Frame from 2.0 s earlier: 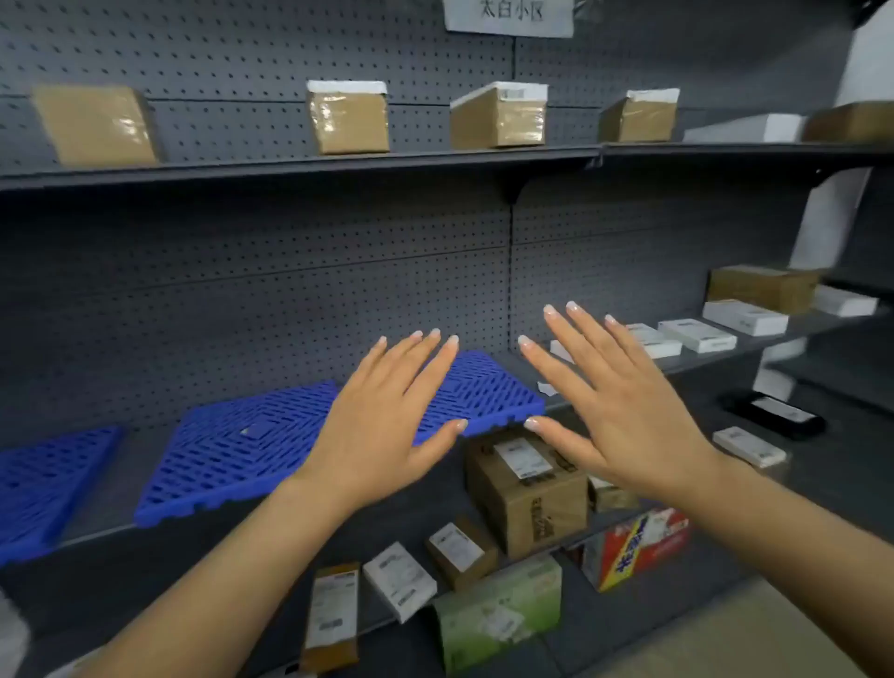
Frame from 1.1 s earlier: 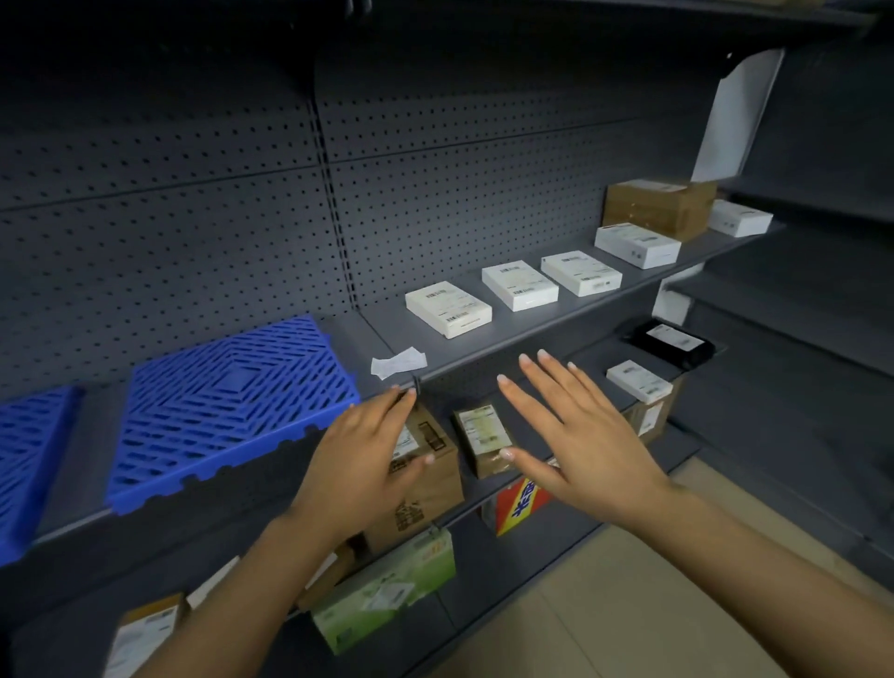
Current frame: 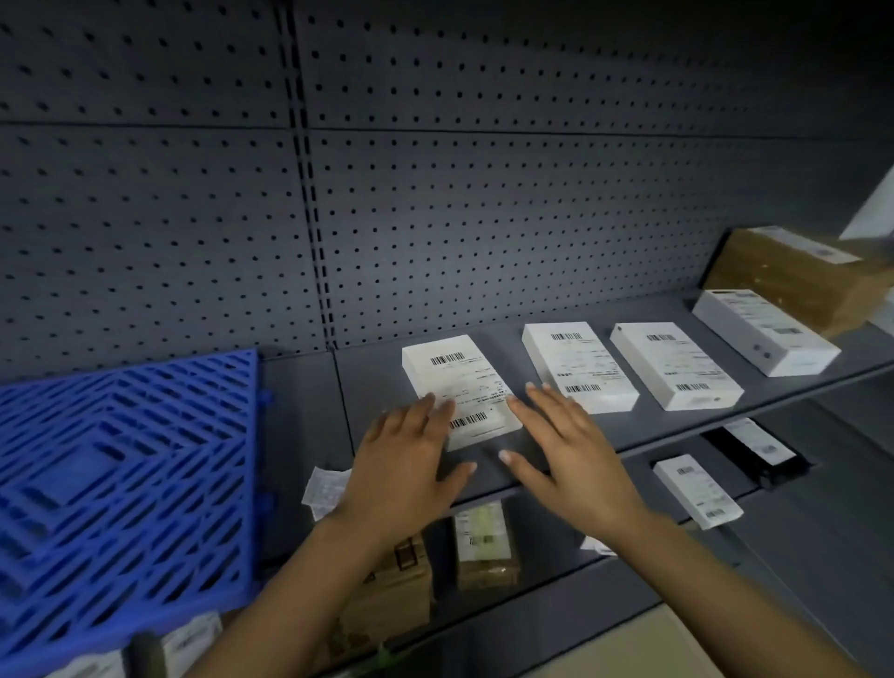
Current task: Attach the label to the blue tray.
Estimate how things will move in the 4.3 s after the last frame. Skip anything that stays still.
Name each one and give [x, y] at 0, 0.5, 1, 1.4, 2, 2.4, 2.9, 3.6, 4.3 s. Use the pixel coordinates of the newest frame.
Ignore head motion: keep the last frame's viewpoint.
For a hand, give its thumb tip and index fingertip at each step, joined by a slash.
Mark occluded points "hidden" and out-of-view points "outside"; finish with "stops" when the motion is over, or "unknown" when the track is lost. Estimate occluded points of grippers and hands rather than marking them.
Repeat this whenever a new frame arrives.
white paper label: [326, 489] [326, 489] [326, 489] [354, 493] [357, 491] [370, 458] [359, 510] outside hidden
left hand: [475, 457]/[454, 388] [387, 481]/[354, 442] [313, 524]/[314, 492] [332, 515]/[322, 492] [328, 494]/[327, 485] [353, 493]/[348, 475] [338, 561]/[315, 521] unknown
right hand: [505, 450]/[511, 399] [437, 442]/[422, 392] [371, 511]/[370, 486] [378, 499]/[370, 493] [394, 478]/[390, 483] [414, 459]/[401, 446] [408, 500]/[396, 490] unknown

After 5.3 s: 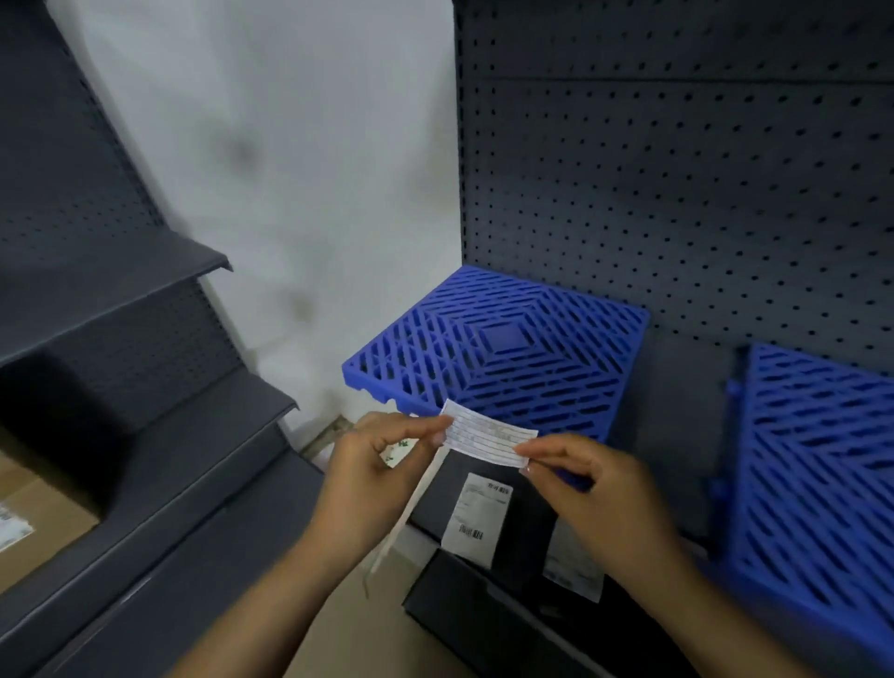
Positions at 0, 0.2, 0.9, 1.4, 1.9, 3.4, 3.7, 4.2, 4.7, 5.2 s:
white paper label: [486, 436] [457, 409] [444, 392] [445, 398] [443, 395] hidden hidden hidden hidden hidden
left hand: [444, 433]/[455, 417] [423, 410]/[432, 394] [422, 405]/[434, 375] stops
right hand: [522, 469]/[515, 457] [485, 441]/[476, 427] [461, 422]/[465, 413] [467, 429]/[473, 392] [459, 420]/[471, 386] unknown

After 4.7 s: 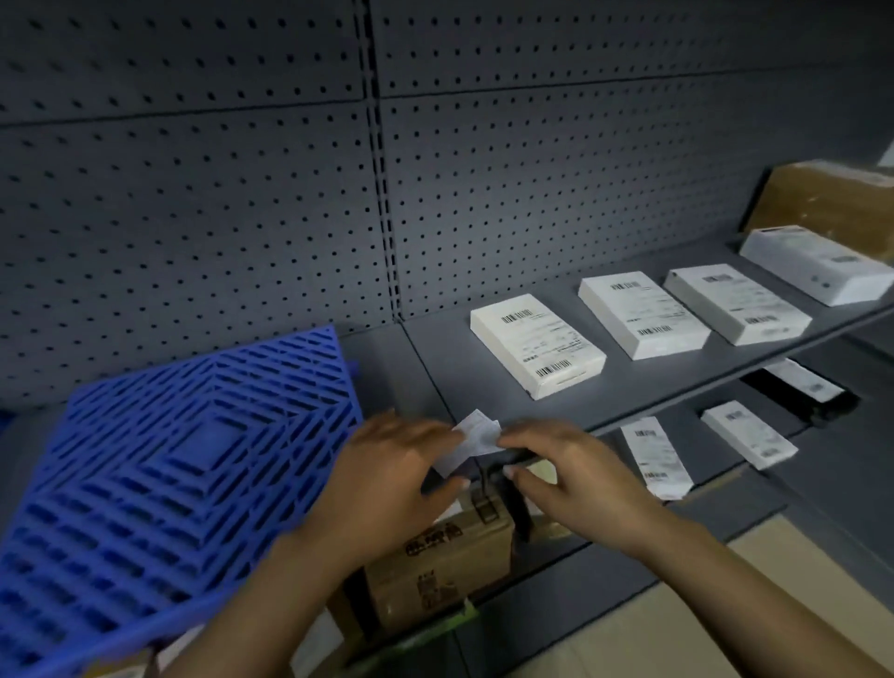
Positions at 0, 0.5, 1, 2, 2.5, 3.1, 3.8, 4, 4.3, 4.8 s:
white paper label: [471, 439] [468, 438] [472, 445] [289, 599] outside outside outside outside outside outside
left hand: [467, 483]/[462, 440] [458, 481]/[457, 466] [457, 478]/[470, 467] outside/[221, 651] unknown
right hand: [509, 474]/[493, 444] [518, 458]/[497, 444] [521, 451]/[498, 432] [349, 614]/[335, 585] outside outside outside outside outside outside

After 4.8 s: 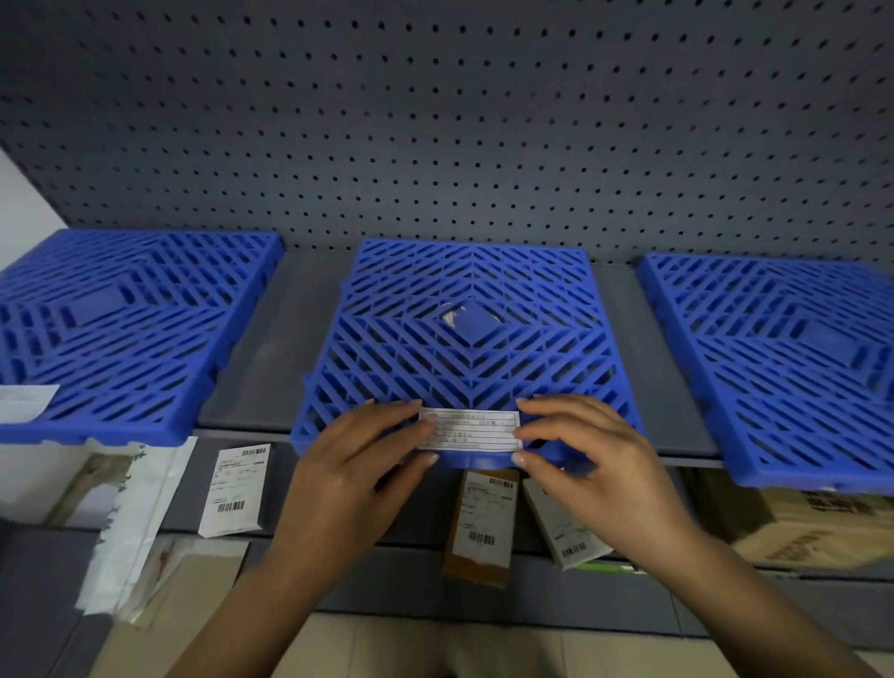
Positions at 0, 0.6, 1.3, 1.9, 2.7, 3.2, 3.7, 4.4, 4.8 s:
left hand: [427, 451]/[424, 418] [770, 447]/[746, 388] outside outside outside outside outside outside outside
right hand: [518, 456]/[511, 433] [838, 458]/[811, 439] outside outside outside outside outside outside outside

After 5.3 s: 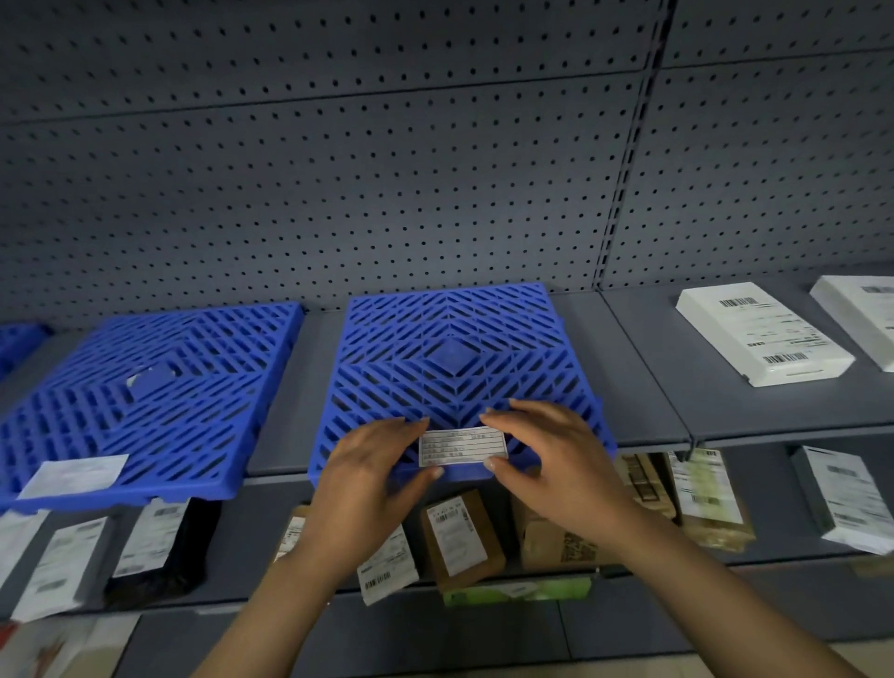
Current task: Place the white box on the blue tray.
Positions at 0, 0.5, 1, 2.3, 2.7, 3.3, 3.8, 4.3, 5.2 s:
left hand: [440, 470]/[427, 421] [551, 473]/[524, 411] [865, 427]/[810, 369] outside outside outside outside outside outside
right hand: [489, 456]/[483, 413] [620, 458]/[607, 404] [862, 418]/[849, 373] outside outside outside outside outside outside

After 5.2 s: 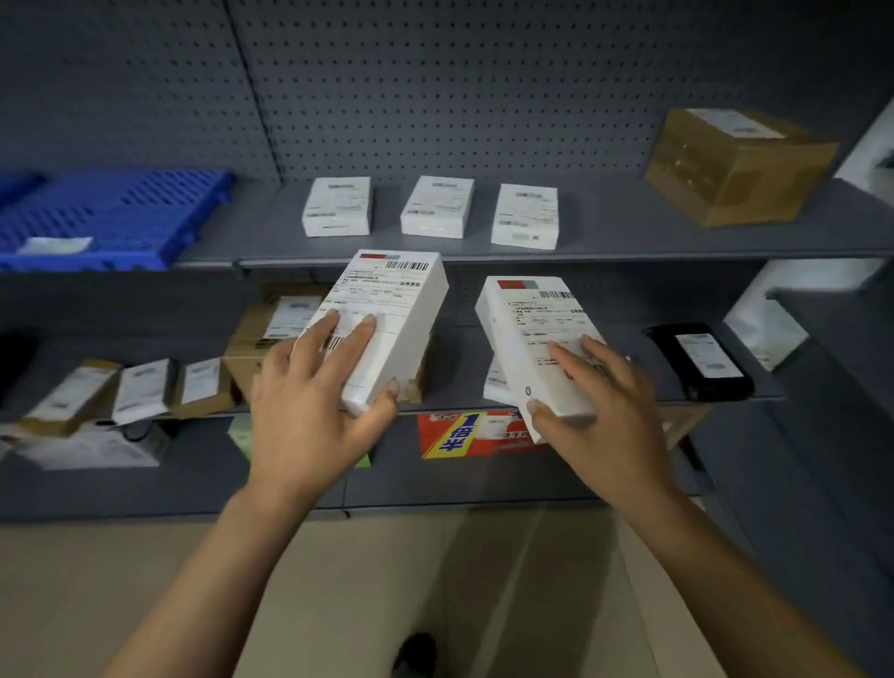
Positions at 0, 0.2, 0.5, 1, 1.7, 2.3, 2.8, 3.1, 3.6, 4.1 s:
white box with red-marked shipping label: [377, 326] [301, 328] [182, 314] [90, 253] [132, 236] [178, 252] [159, 251] [159, 251] [159, 251] hidden
white box with red-marked shipping label: [541, 348] [426, 335] [220, 296] [81, 212] [110, 170] [122, 171] [125, 177] [125, 177] hidden hidden
left hand: [390, 383]/[367, 325] [270, 393]/[247, 332] [38, 383]/[16, 320] outside [0, 194]/outside [41, 208]/[37, 188] [45, 180]/[47, 131] [158, 196]/[176, 148] [382, 219]/[387, 185] [472, 220]/[452, 184]
right hand: [530, 404]/[554, 346] [422, 395]/[440, 329] [223, 352]/[241, 290] [87, 261]/[103, 212] [103, 205]/[123, 170] [98, 200]/[140, 180] [110, 210]/[138, 169] [232, 228]/[259, 193] [443, 240]/[458, 209] [485, 220]/[526, 201]

